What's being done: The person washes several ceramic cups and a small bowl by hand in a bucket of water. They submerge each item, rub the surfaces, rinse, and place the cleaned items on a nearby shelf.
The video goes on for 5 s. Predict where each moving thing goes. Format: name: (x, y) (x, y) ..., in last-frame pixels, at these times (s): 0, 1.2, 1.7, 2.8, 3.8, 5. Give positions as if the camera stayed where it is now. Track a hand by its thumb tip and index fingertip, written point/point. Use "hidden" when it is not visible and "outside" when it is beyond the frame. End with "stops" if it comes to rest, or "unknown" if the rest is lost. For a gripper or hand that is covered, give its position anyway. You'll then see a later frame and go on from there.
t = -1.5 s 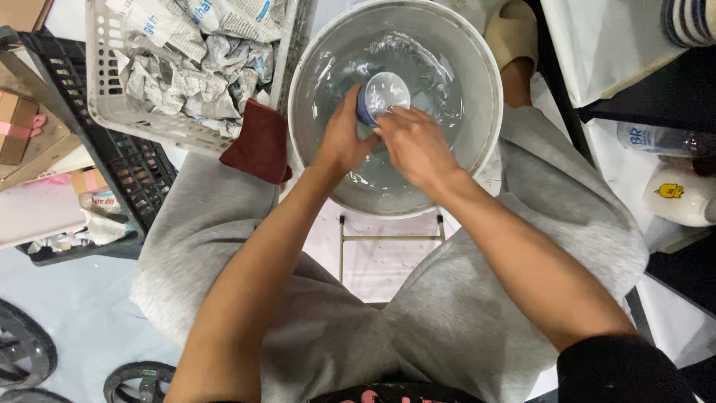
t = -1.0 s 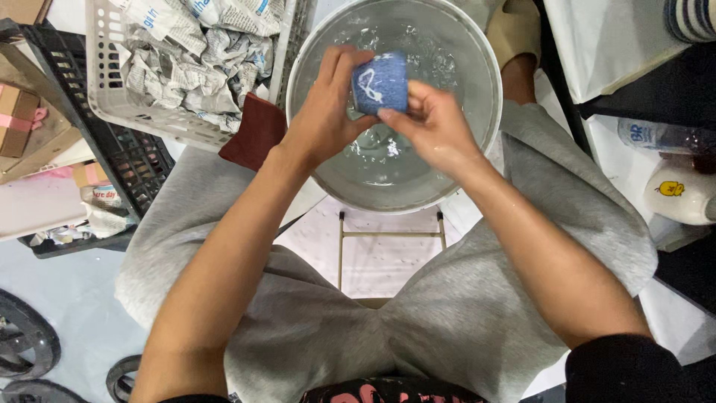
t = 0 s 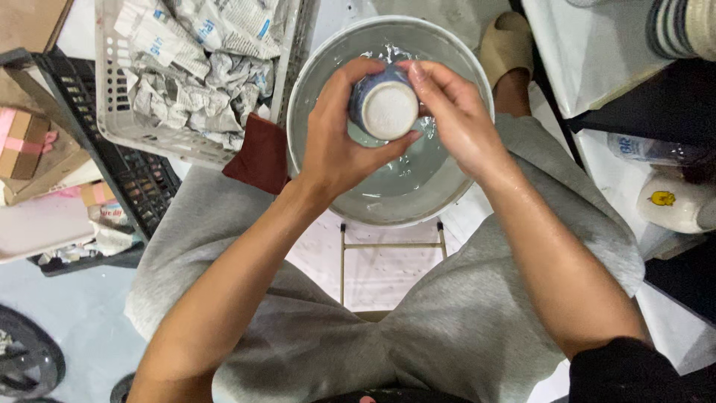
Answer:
blue ceramic cup with white motif: (385, 103) (404, 113) (385, 120) (394, 121) (389, 124) (360, 114)
left hand: (411, 137)/(377, 72) (347, 79)/(351, 86) (392, 120)/(387, 100) (363, 83)/(363, 78) (363, 88)/(362, 101) (363, 109)/(361, 106)
right hand: (416, 72)/(394, 72) (402, 119)/(399, 88) (397, 141)/(383, 86) (374, 136)/(398, 96) (367, 137)/(393, 100) (360, 164)/(400, 71)

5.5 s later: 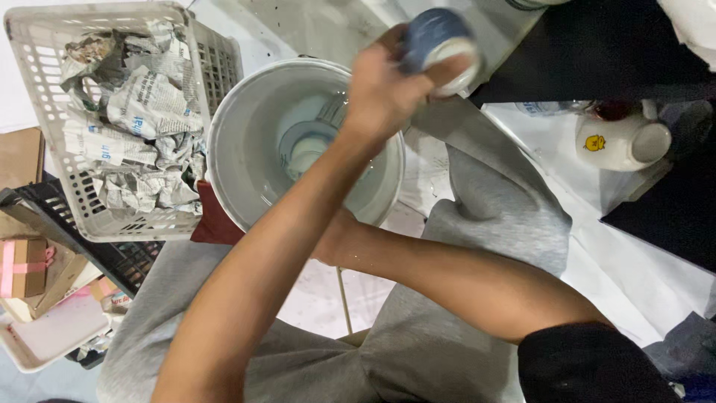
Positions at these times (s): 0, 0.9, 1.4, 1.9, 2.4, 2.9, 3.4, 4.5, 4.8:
blue ceramic cup with white motif: (440, 50) (494, 28) (499, 26) stops
white bowl with colorful triangle pattern: (310, 159) (310, 159) (310, 159) (310, 159) (316, 167) (305, 165) (303, 181) (133, 252) (84, 222)
left hand: (456, 67)/(422, 31) (475, 40)/(452, 11) (325, 150)/(319, 137) (322, 164)/(313, 158) (327, 165)/(319, 162) (318, 173)/(316, 165) (309, 175)/(320, 147) (274, 191)/(265, 153) (273, 175)/(265, 153)
right hand: (297, 253)/(283, 217) (303, 237)/(282, 205) (350, 222)/(336, 200) (344, 206)/(342, 189) (342, 191)/(338, 164) (344, 185)/(350, 146) (350, 165)/(349, 145) (286, 164)/(306, 158) (283, 167)/(290, 153)

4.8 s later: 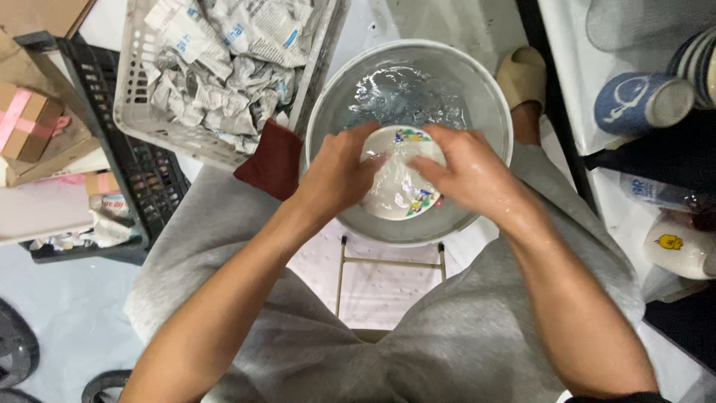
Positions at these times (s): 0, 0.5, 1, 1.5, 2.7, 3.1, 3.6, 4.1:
white bowl with colorful triangle pattern: (401, 172) (398, 167) (404, 151) (410, 166) (408, 147) (405, 154) (403, 156) (407, 161)
left hand: (385, 158)/(383, 134) (378, 169)/(386, 128) (380, 127)/(380, 121) (387, 171)/(395, 126) (390, 129)/(397, 112) (387, 171)/(398, 109) (386, 118)/(401, 121) (389, 118)/(406, 131)
right hand: (409, 157)/(414, 145) (408, 139)/(419, 148) (422, 142)/(425, 110) (416, 133)/(417, 117) (414, 146)/(427, 125) (420, 148)/(419, 134) (411, 143)/(411, 134) (404, 143)/(418, 129)

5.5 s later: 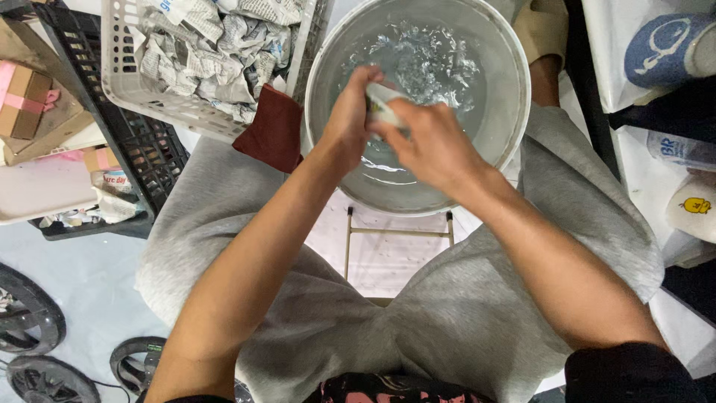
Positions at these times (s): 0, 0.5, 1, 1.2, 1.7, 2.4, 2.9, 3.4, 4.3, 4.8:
white bowl with colorful triangle pattern: (386, 107) (423, 94) (410, 75) (411, 91) (418, 92) (413, 99) (410, 98) (413, 103) (406, 102) (405, 96)
left hand: (371, 65)/(391, 87) (391, 61)/(417, 71) (361, 31)/(394, 49) (363, 45)/(393, 69) (372, 48)/(406, 71) (369, 51)/(397, 77) (387, 54)/(402, 61) (384, 51)/(397, 76) (360, 61)/(397, 69) (395, 62)/(399, 83)
right hand: (382, 128)/(385, 118) (457, 38)/(436, 62) (413, 85)/(424, 35) (397, 97)/(418, 48) (402, 114)/(426, 46) (394, 113)/(417, 68) (416, 86)/(410, 78) (432, 74)/(419, 75) (402, 98)/(397, 79) (390, 116)/(381, 98)

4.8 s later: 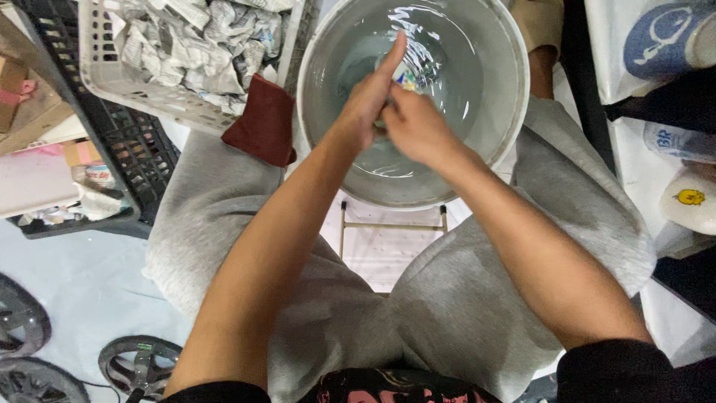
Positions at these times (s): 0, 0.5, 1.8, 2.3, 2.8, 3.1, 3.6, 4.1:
white bowl with colorful triangle pattern: (399, 87) (402, 91) (429, 72) (439, 156) (398, 95) (406, 71) (472, 21) (415, 85)
left hand: (389, 52)/(393, 75) (393, 83)/(383, 93) (380, 94)/(429, 46) (398, 152)/(431, 109) (366, 124)/(354, 83) (366, 103)/(358, 61) (370, 99)/(365, 28) (323, 106)/(345, 36)
right hand: (384, 108)/(375, 89) (393, 145)/(382, 101) (450, 96)/(484, 51) (473, 132)/(499, 85) (434, 103)/(416, 63) (439, 92)/(430, 38) (489, 15)/outside (438, 83)/(444, 63)

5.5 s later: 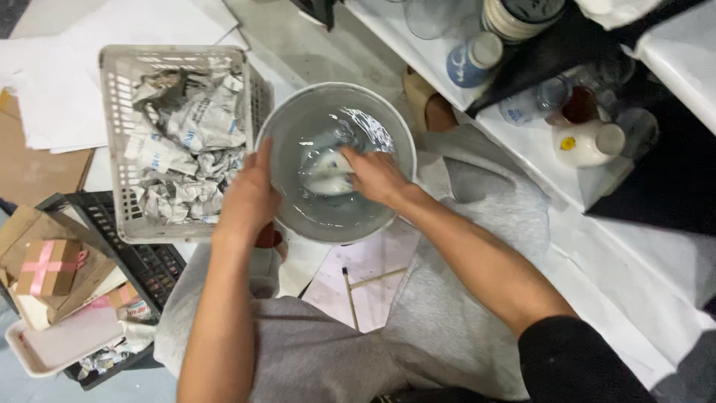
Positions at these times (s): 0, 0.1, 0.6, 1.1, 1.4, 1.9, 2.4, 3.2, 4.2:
white bowl with colorful triangle pattern: (331, 171) (330, 154) outside outside hidden hidden hidden hidden hidden
left hand: (265, 188)/(265, 136) (274, 179)/(277, 135) (354, 186)/(364, 166) (342, 226)/(350, 212) (347, 230)/(354, 213) (328, 231)/(331, 218) (333, 226)/(326, 231) (330, 224)/(323, 223) (333, 198)/(332, 176)
right hand: (356, 169)/(347, 139) (359, 162)/(354, 132) (694, 197)/(681, 159) outside outside (371, 175)/(369, 169) (342, 213)/(346, 209) (334, 212)/(334, 208) (356, 216)/(343, 209)

